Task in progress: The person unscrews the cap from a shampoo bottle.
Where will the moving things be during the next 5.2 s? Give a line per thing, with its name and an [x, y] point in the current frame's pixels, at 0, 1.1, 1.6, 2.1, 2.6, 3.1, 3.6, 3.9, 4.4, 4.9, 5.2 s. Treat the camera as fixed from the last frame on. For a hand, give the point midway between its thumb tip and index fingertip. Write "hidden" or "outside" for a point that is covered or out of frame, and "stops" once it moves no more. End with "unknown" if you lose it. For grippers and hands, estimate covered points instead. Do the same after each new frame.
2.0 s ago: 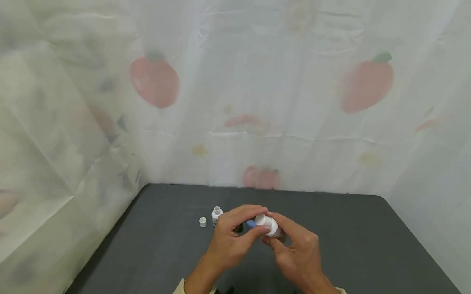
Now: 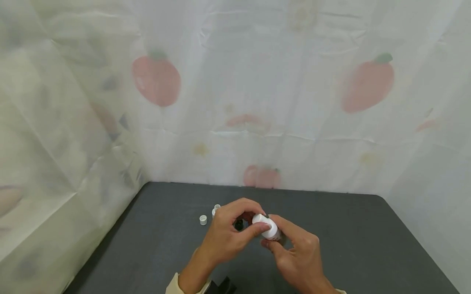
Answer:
white shampoo bottle with pinkish label: [272, 231] [276, 232] [275, 231] [277, 229] [276, 226] [280, 224] [286, 219] [290, 217] [294, 215] [298, 213] [300, 210]
white screw cap: [259, 220] [259, 223] [257, 226] [258, 220] [259, 221] [263, 221] [269, 217] [272, 215] [278, 215] [281, 215] [282, 213]
left hand: [262, 222] [259, 229] [257, 231] [259, 223] [260, 224] [265, 225] [269, 218] [272, 217] [278, 216] [282, 216] [283, 213]
right hand: [258, 232] [261, 232] [262, 231] [264, 230] [263, 228] [267, 226] [275, 218] [278, 216] [284, 213] [289, 210] [291, 208]

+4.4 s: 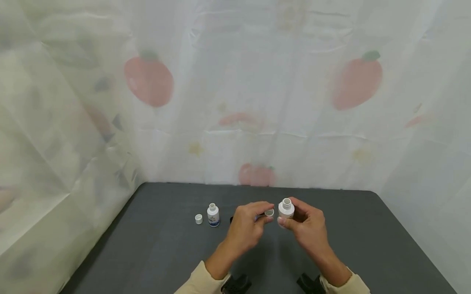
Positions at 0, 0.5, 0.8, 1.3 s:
white shampoo bottle with pinkish label: [286, 212] [290, 210] [292, 207] [294, 206]
right hand: [276, 210] [281, 207] [283, 205] [285, 204]

